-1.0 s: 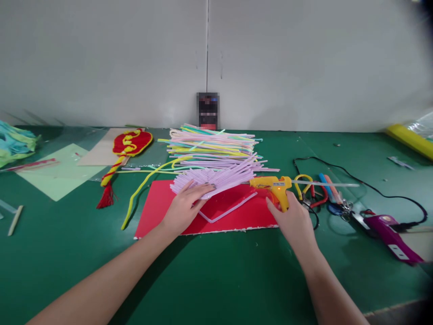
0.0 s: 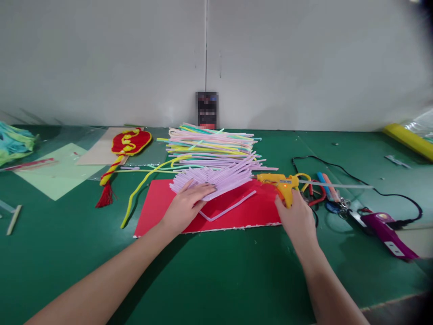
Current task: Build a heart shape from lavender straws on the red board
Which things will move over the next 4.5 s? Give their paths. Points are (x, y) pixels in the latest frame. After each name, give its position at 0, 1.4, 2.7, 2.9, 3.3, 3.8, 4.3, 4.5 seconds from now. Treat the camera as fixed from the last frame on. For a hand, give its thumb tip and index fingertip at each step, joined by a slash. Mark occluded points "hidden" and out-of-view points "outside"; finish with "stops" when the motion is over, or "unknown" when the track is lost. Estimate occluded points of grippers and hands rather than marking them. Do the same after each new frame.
left hand: (204, 198)/(216, 190) (209, 218)/(210, 222) (211, 214)/(214, 214) stops
right hand: (278, 196)/(285, 191) (229, 215)/(223, 213) (230, 206)/(224, 209) (230, 206)/(225, 209) (230, 206)/(224, 209) (239, 197)/(235, 199) (246, 190)/(244, 190) (246, 189)/(243, 189)

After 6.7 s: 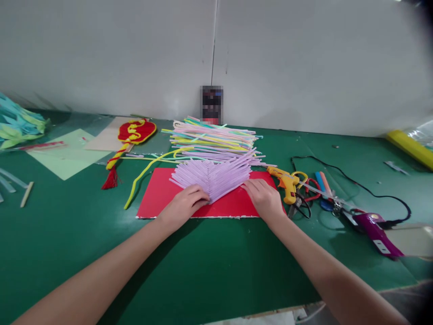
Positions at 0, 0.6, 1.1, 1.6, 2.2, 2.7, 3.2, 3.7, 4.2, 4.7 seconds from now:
right hand: (247, 187)/(244, 183) (223, 200)/(218, 199) (221, 218)/(218, 202) (222, 216)/(218, 201) (222, 216)/(219, 200) (223, 209)/(223, 190) (229, 205)/(225, 193) (230, 205)/(223, 197) (236, 201)/(230, 191) (246, 193)/(240, 185)

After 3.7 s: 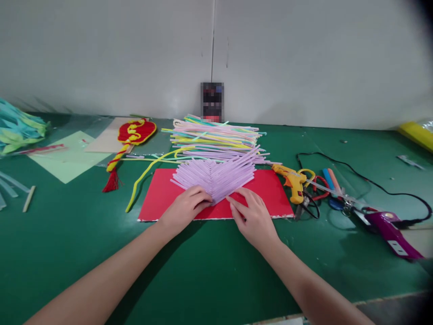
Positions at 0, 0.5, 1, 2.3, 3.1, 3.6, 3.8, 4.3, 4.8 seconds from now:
left hand: (211, 203)/(214, 204) (211, 202)/(214, 204) (209, 200)/(212, 199) (232, 190)/(233, 189) (233, 190)/(233, 189) (233, 191)/(233, 189) (234, 189)/(234, 189) (235, 188)/(233, 188) (228, 188)/(233, 186)
right hand: (234, 206)/(226, 198) (241, 202)/(233, 191) (251, 193)/(244, 185) (248, 181)/(244, 180) (251, 178)/(248, 179) (251, 174)/(253, 178) (253, 172)/(255, 176) (248, 174)/(251, 176) (248, 175)/(249, 176)

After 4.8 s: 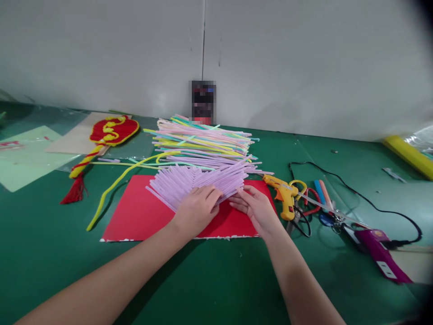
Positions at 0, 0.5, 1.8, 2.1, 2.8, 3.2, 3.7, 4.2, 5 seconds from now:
right hand: (237, 189)/(239, 189) (238, 190)/(238, 191) (232, 197)/(230, 195) (234, 198)/(231, 198) (235, 195)/(232, 193) (234, 194)/(231, 194) (233, 195)/(230, 194) (249, 186)/(251, 186) (246, 189)/(247, 182)

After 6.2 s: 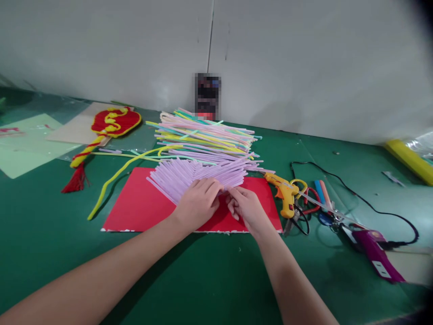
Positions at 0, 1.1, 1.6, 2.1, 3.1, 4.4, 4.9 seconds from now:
lavender straw heart shape: (194, 178) (195, 178) (194, 177) (195, 177) (199, 177) (199, 219) (194, 186)
left hand: (213, 195)/(221, 194) (214, 195)/(221, 194) (212, 195)/(221, 193) (213, 196)/(222, 193) (222, 197)/(229, 192) (173, 212)/(183, 212) (181, 207)/(188, 196)
right hand: (226, 186)/(228, 198) (227, 189)/(227, 197) (230, 183)/(232, 193) (233, 183)/(234, 188) (234, 182)/(239, 167) (223, 175)/(241, 142) (215, 195)/(213, 181)

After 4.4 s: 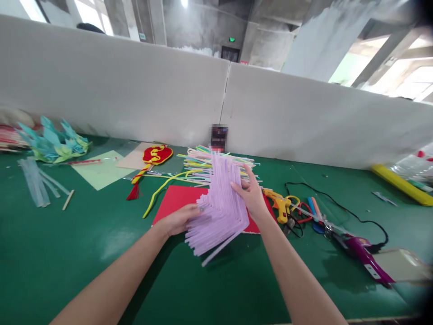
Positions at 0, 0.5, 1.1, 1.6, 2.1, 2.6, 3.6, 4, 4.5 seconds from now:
yellow hot glue gun: (280, 203) (280, 203) (280, 203) (280, 203) (280, 203) (280, 203) (278, 201) (282, 194) (285, 180)
lavender straw heart shape: (220, 213) (215, 193) (216, 199) (219, 199) (219, 202) (220, 205) (208, 194) (210, 197) (209, 201)
left hand: (205, 206)/(208, 212) (209, 204)/(210, 201) (207, 202)/(210, 203) (215, 214)/(216, 215) (214, 211)/(209, 228) (231, 188)/(229, 185) (210, 177)/(209, 178) (212, 178)/(212, 180) (214, 181)/(215, 182)
right hand: (234, 183)/(244, 165) (229, 198)/(227, 192) (231, 199)/(229, 196) (233, 198)/(235, 188) (233, 199)/(234, 190) (232, 200)/(233, 188) (277, 202)/(279, 212) (280, 196)/(283, 203) (288, 185)/(282, 192)

